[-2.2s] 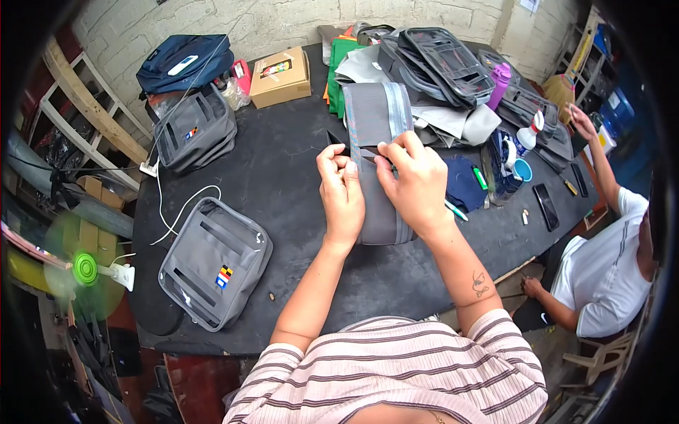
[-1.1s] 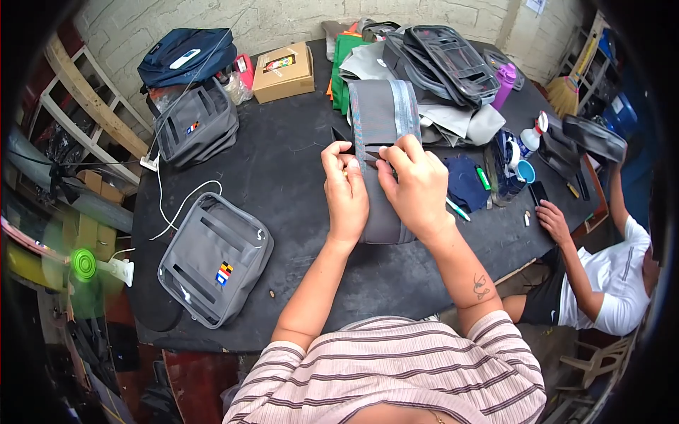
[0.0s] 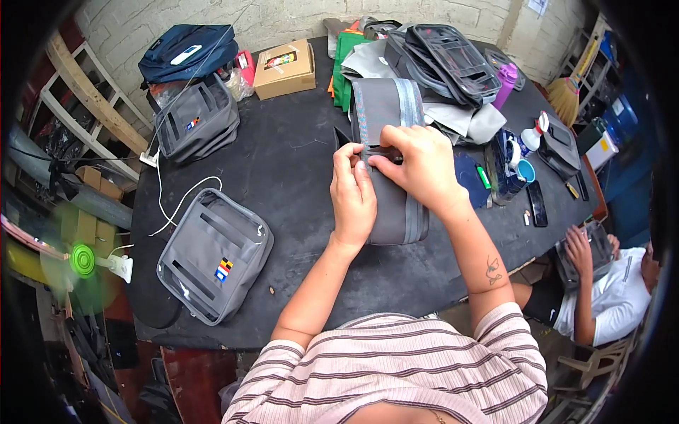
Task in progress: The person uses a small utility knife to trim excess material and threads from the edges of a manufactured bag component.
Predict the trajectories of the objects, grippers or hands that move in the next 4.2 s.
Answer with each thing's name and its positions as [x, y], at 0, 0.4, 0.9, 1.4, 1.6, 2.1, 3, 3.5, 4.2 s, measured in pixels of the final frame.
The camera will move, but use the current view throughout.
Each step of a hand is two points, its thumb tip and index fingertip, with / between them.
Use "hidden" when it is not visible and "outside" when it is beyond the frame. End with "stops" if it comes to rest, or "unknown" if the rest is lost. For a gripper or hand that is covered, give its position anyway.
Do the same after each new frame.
gray zippered fabric bag: [389, 162] [390, 162] [390, 164] [391, 163] [392, 163] [392, 165] [386, 172] [378, 187] [379, 188]
green-handled thread snips: [386, 154] [391, 152] [392, 156] [376, 156] [388, 156] [396, 160] [420, 133] [385, 151] [384, 160]
right hand: [378, 157]/[389, 147] [381, 156]/[393, 149] [381, 160]/[394, 155] [371, 166]/[386, 154] [381, 155]/[400, 151] [383, 163]/[399, 158] [401, 135]/[416, 138] [381, 159]/[384, 146] [380, 167]/[390, 155]

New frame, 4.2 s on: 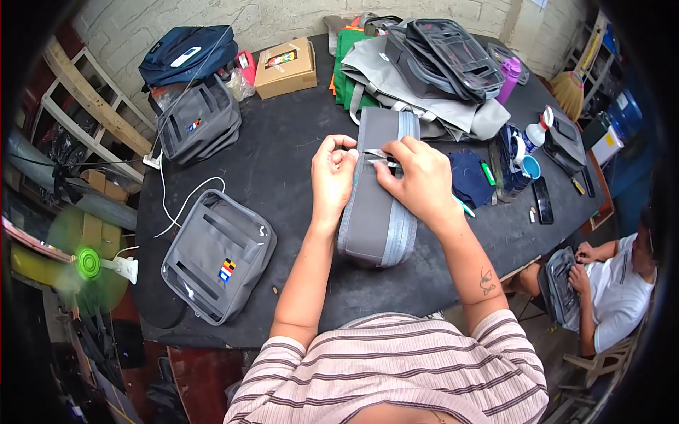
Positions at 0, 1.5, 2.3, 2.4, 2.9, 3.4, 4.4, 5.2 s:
green-handled thread snips: [384, 159] [374, 165] [376, 174] [376, 175] [373, 174] [375, 176] [374, 176] [379, 170]
left hand: [355, 151]/[354, 145] [348, 162]/[347, 153] [353, 168]/[344, 151] stops
right hand: [381, 166]/[391, 154] [375, 174]/[381, 162] [382, 187]/[383, 169] [381, 188]/[382, 170] [377, 185]/[380, 166] [380, 189]/[381, 171] [379, 189]/[381, 169] [381, 185]/[387, 160]

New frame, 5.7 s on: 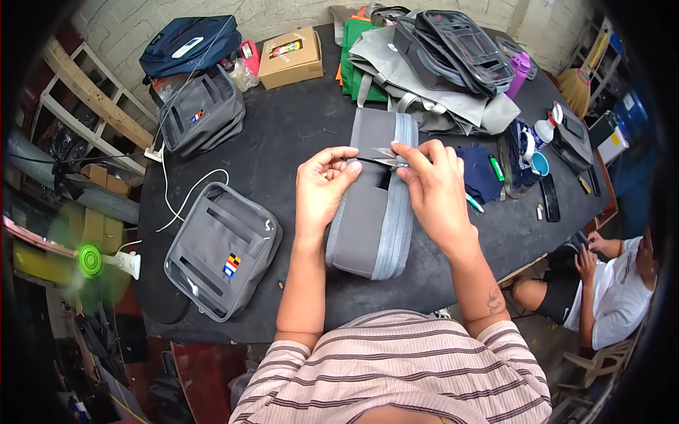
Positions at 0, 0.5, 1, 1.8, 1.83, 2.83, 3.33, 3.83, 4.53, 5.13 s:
green-handled thread snips: [392, 159] [374, 169] [371, 170] [380, 171] [379, 171] [383, 160] [377, 161] [381, 161] [379, 178] [459, 154]
left hand: [357, 163]/[355, 149] [347, 161]/[351, 151] [347, 162]/[351, 152] [346, 172]/[338, 152] [345, 172]/[335, 153] [347, 171]/[338, 157] [347, 172]/[337, 157] stops
right hand: [402, 173]/[397, 148] [388, 177]/[383, 159] [385, 175]/[379, 158] [385, 177]/[386, 162] [384, 178]/[386, 164] [386, 162]/[397, 154] [381, 159]/[393, 158] [383, 161]/[396, 159] [383, 176]/[395, 173] [443, 162]/[455, 149]

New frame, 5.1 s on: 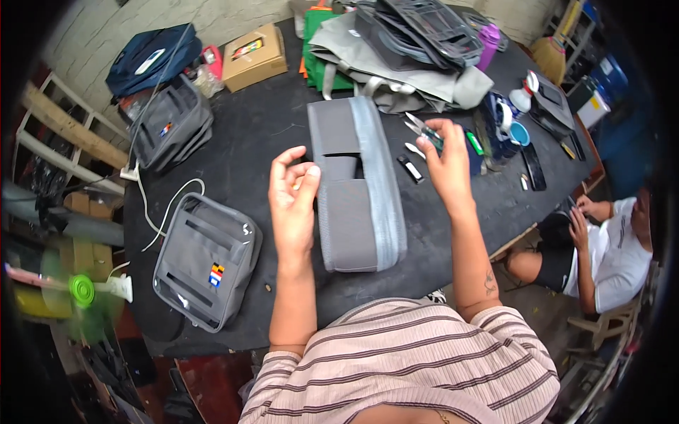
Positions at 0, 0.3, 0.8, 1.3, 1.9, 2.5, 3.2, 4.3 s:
gray zippered fabric bag: [355, 183] [346, 165] [339, 156] [328, 162] [334, 145] [316, 151] [314, 151] [326, 131]
green-handled thread snips: [425, 131] [419, 211] stops
black lighter: [410, 169] [410, 169] [406, 136] [371, 158] [384, 151] [365, 161] [364, 164] [405, 183]
left hand: [314, 168]/[301, 149] [324, 160]/[304, 116] [363, 161]/[353, 121] [350, 163]/[336, 118] [350, 157]/[333, 114] [345, 166]/[328, 139] [346, 169]/[331, 144] [337, 153]/[323, 137]
right hand: [417, 142]/[427, 127] [418, 176]/[422, 172] [403, 139]/[400, 136] [355, 156]/[364, 151] [357, 147]/[374, 139] [347, 159]/[356, 152] [347, 163]/[356, 156] [403, 142]/[409, 127]

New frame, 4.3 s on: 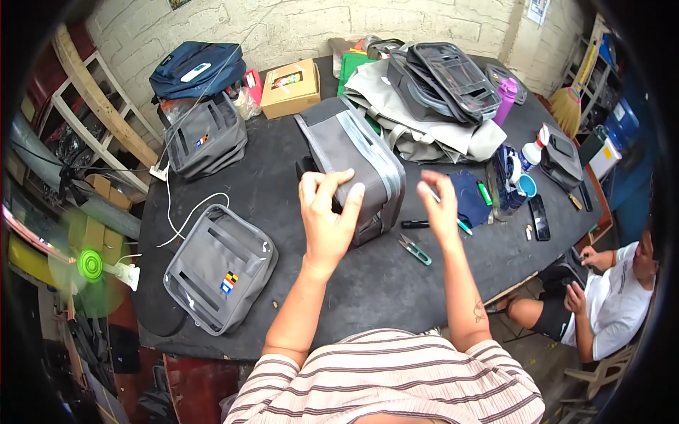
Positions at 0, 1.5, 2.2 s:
gray zippered fabric bag: [351, 170] [345, 189] [370, 193]
left hand: [359, 190]/[348, 175] [367, 218]/[344, 207] [383, 257]/[378, 256]
right hand: [418, 188]/[425, 174] [363, 158]/[374, 140] [416, 125]/[406, 141]

